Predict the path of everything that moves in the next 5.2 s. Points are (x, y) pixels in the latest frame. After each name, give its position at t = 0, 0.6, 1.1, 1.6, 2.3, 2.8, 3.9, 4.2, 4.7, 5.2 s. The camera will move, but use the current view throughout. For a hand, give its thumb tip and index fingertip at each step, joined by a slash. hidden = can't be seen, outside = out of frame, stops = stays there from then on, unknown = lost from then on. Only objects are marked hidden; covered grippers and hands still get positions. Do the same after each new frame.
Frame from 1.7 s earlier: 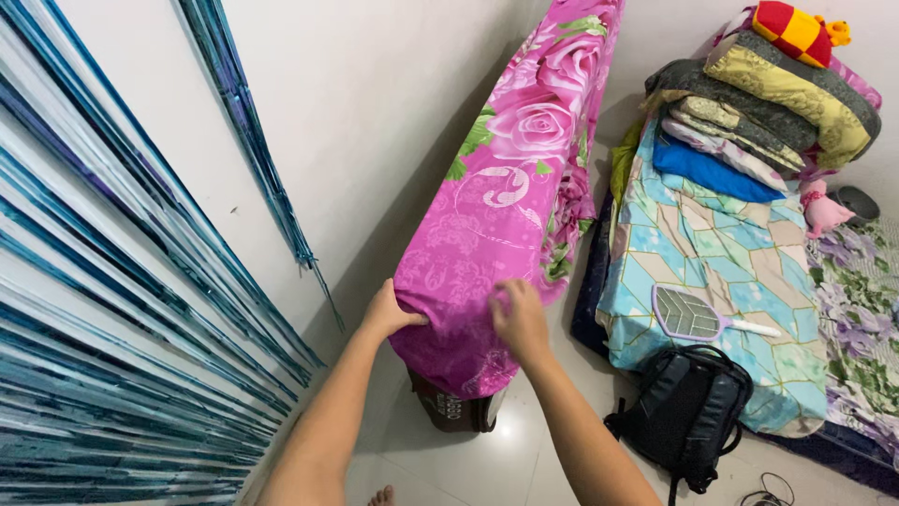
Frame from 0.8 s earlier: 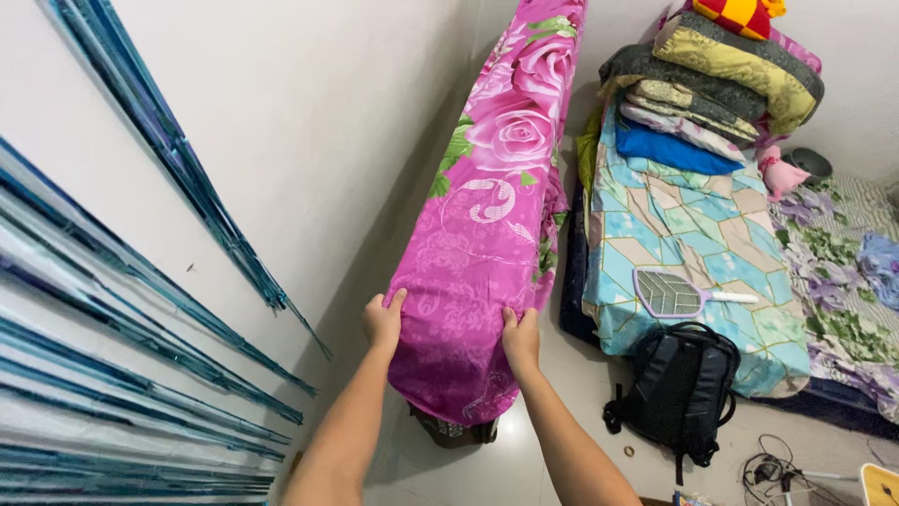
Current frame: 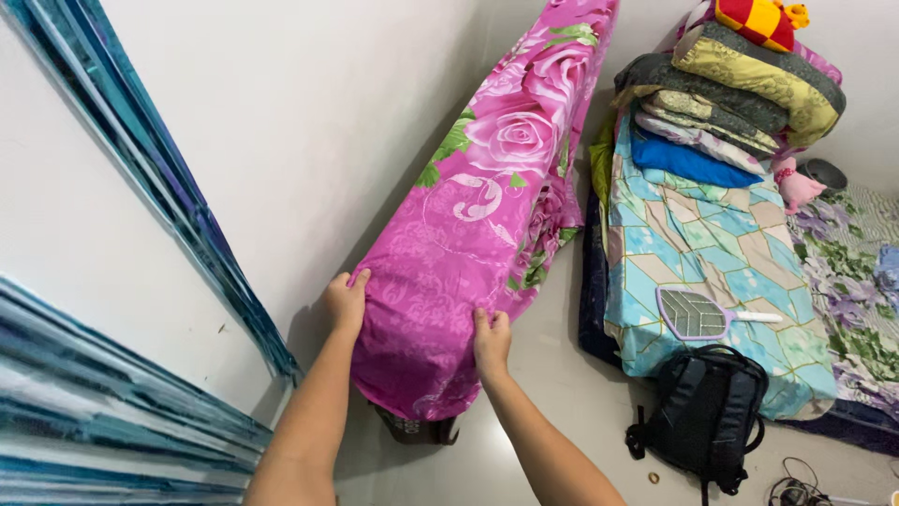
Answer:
mattress with pink floral sheet: (492, 187) (506, 185) (522, 181) (536, 183) (536, 185) (530, 188) (529, 190) (524, 185) (528, 185) (537, 179)
left hand: (368, 270)/(353, 288) (422, 278)/(406, 258) (426, 275)/(412, 250) (430, 275)/(413, 249) (413, 267)/(397, 258) (392, 316)/(386, 325) (382, 315)/(374, 320) (421, 261)/(411, 247) (439, 270)/(434, 242) (444, 270)/(436, 239)
right hand: (480, 309)/(485, 316) (478, 309)/(492, 310) (477, 316)/(487, 318) (493, 272)/(494, 251) (479, 274)/(477, 248) (473, 272)/(475, 245) (470, 270)/(474, 249) (470, 268)/(473, 247) (444, 290)/(442, 260) (500, 230)/(505, 202)

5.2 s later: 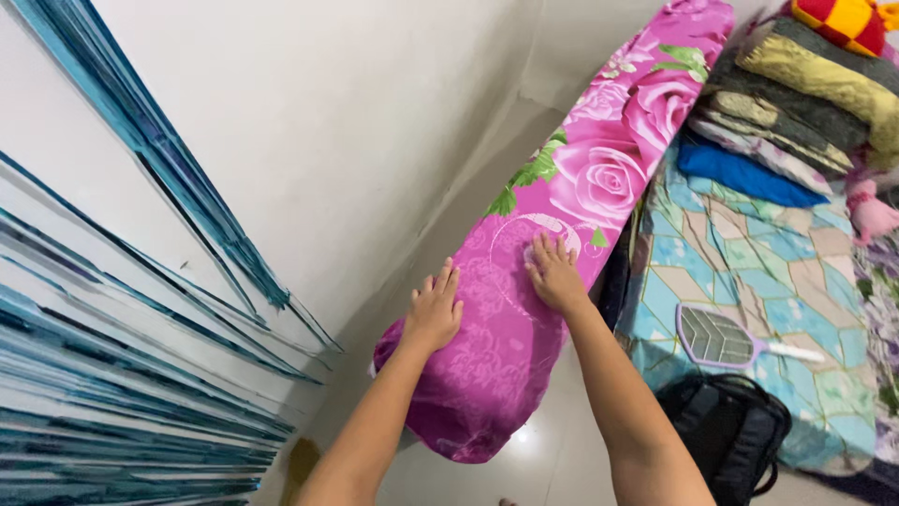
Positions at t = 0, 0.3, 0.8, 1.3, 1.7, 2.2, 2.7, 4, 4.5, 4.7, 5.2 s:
mattress with pink floral sheet: (576, 215) (583, 208) (595, 203) (592, 202) (587, 190) (577, 192) (590, 187) (591, 174) (583, 181) (581, 179) (572, 173)
left hand: (460, 307)/(454, 271) (459, 299)/(457, 266) (454, 300)/(456, 266) (456, 296)/(459, 263) (450, 281)/(455, 249) (447, 277)/(451, 246) (460, 265)/(455, 240) (567, 182)/(545, 164) (556, 161)/(542, 140) (551, 154)/(542, 133) (544, 140)/(536, 121)
right hand: (526, 265)/(536, 234) (494, 279)/(502, 246) (506, 264)/(492, 242) (483, 282)/(482, 247) (489, 254)/(465, 252) (528, 214)/(535, 190) (502, 223)/(485, 207) (577, 164)/(566, 153) (591, 138)/(581, 130) (598, 130)/(590, 122) (593, 114)/(590, 101)

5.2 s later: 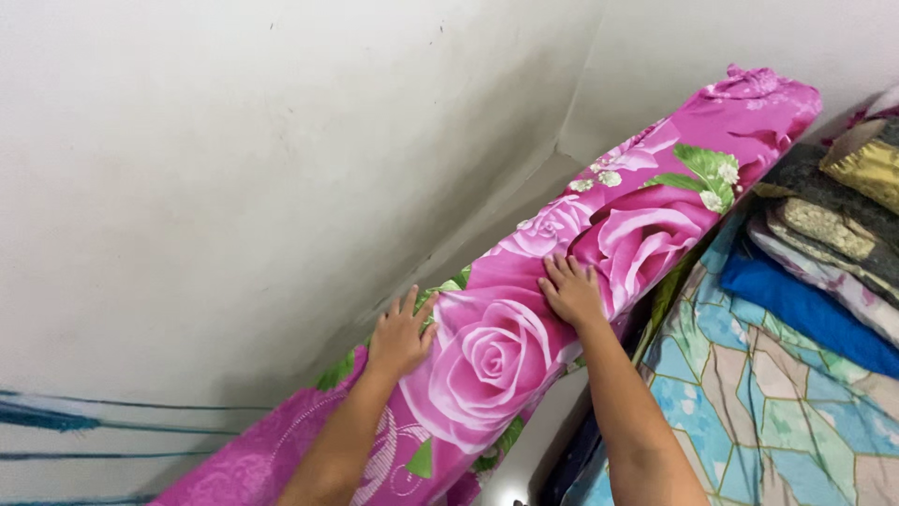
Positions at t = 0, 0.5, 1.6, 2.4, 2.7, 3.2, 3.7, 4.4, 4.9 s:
mattress with pink floral sheet: (478, 374) (491, 365) (497, 371) (514, 355) (513, 349) (514, 348) (535, 327) (571, 289) (596, 283)
left hand: (435, 327)/(434, 293) (428, 320)/(412, 304) (433, 311)/(414, 300) (523, 298)/(502, 258) (526, 295)/(505, 256) (516, 287)/(496, 253) (546, 261)/(530, 227) (612, 230)/(601, 205) (617, 225)/(606, 198)
right hand: (541, 284)/(547, 260) (553, 245)/(550, 219) (511, 258)/(526, 228) (527, 268)/(511, 245) (554, 229)/(545, 208) (612, 212)/(618, 194) (629, 214)/(632, 199) (647, 214)/(649, 199) (673, 214)/(717, 200)

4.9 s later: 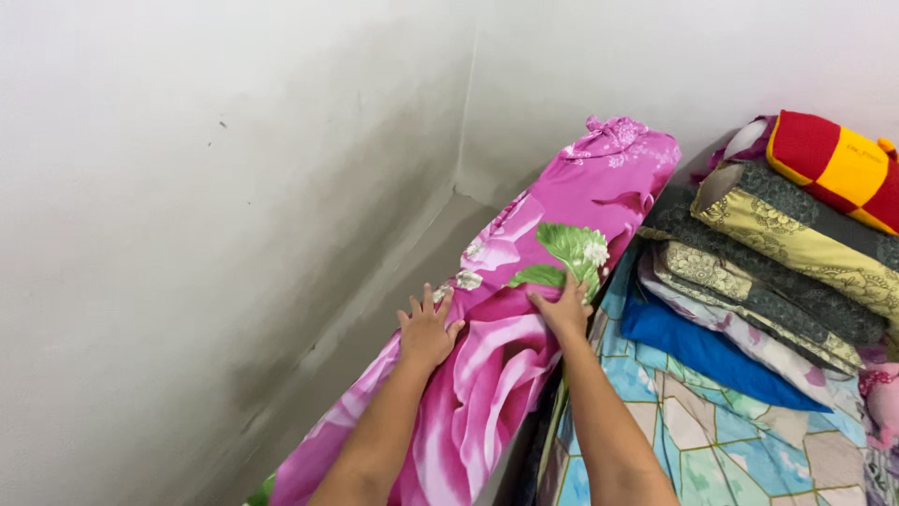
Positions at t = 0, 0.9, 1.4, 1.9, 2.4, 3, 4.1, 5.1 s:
mattress with pink floral sheet: (452, 394) (463, 357) (444, 343) (414, 326) (391, 319) (390, 308) (411, 286) (442, 223)
left hand: (462, 323)/(448, 289) (456, 286)/(426, 283) (436, 265)/(413, 271) (402, 244)/(382, 252) (377, 232)/(357, 242) (366, 225)/(345, 233) (430, 231)/(416, 200) (468, 174)/(457, 146)
right hand: (528, 292)/(573, 267) (521, 273)/(574, 257) (506, 260)/(551, 235) (476, 240)/(517, 214) (452, 228)/(491, 201) (441, 221)/(479, 193) (452, 213)/(471, 189) (499, 152)/(495, 143)

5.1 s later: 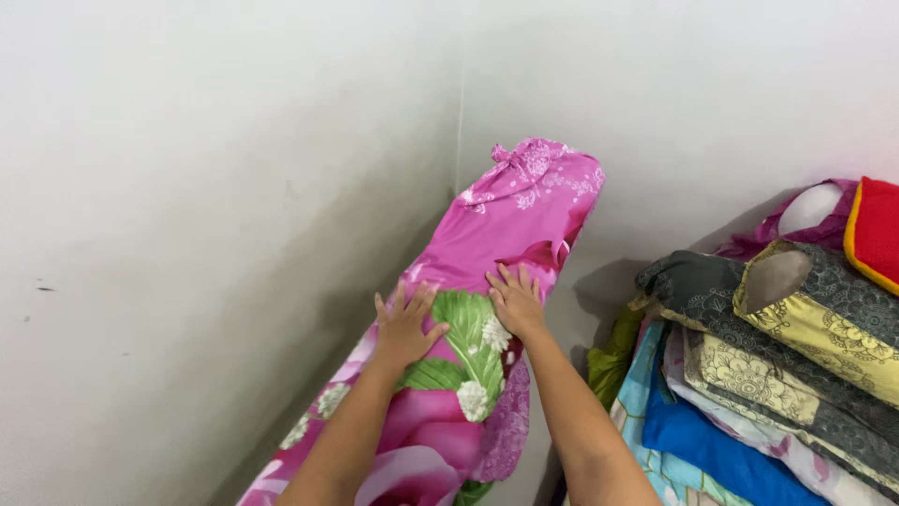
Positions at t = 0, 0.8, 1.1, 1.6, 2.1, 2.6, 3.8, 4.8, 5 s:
mattress with pink floral sheet: (414, 401) (440, 361) (439, 357) (451, 341) (474, 318) (493, 285) (516, 256) (533, 234) (533, 235)
left hand: (447, 329)/(433, 287) (467, 295)/(446, 254) (469, 293)/(443, 251) (475, 281)/(462, 252) (497, 242)/(488, 216) (512, 197)/(505, 173) (530, 157)/(524, 155) (551, 134)/(553, 119) (551, 138)/(548, 123)
right hand: (490, 288)/(487, 271) (466, 262)/(457, 236) (474, 260)/(465, 243) (508, 234)/(501, 221) (532, 213)/(524, 199) (559, 183)/(553, 174) (581, 151)/(585, 149) (588, 136)/(580, 133) (588, 135)/(581, 130)

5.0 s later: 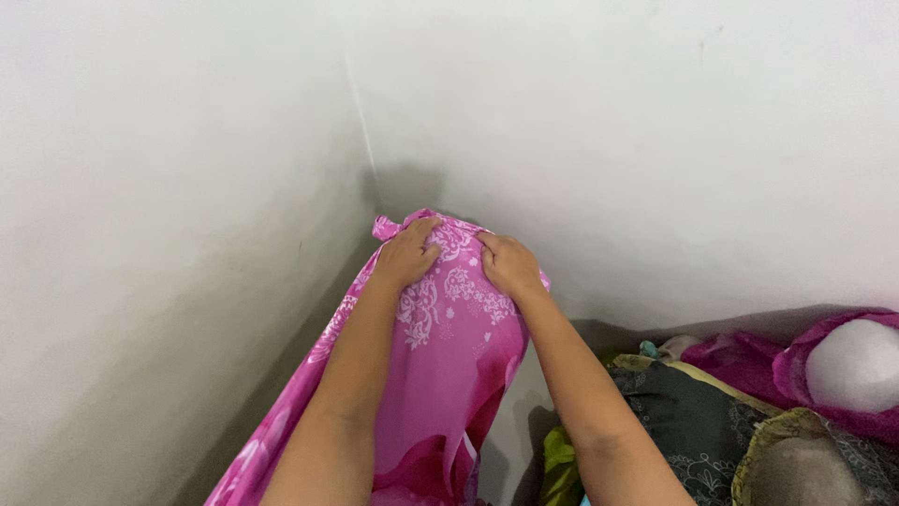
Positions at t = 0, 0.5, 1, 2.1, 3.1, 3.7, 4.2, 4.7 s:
mattress with pink floral sheet: (400, 415) (401, 412) (418, 412) (412, 415) (365, 399) (328, 421) (317, 426) (315, 424)
left hand: (436, 248)/(435, 221) (446, 258)/(427, 220) (453, 264)/(434, 226) (445, 257)/(434, 250) (469, 282)/(448, 242) (427, 273)/(406, 234) (437, 284)/(417, 237) (430, 282)/(408, 236)
right hand: (486, 248)/(479, 236) (484, 251)/(478, 243) (468, 231)/(469, 221) (479, 243)/(469, 240) (506, 248)/(499, 235) (492, 267)/(491, 262) (489, 268)/(491, 268) (467, 288)/(460, 272)

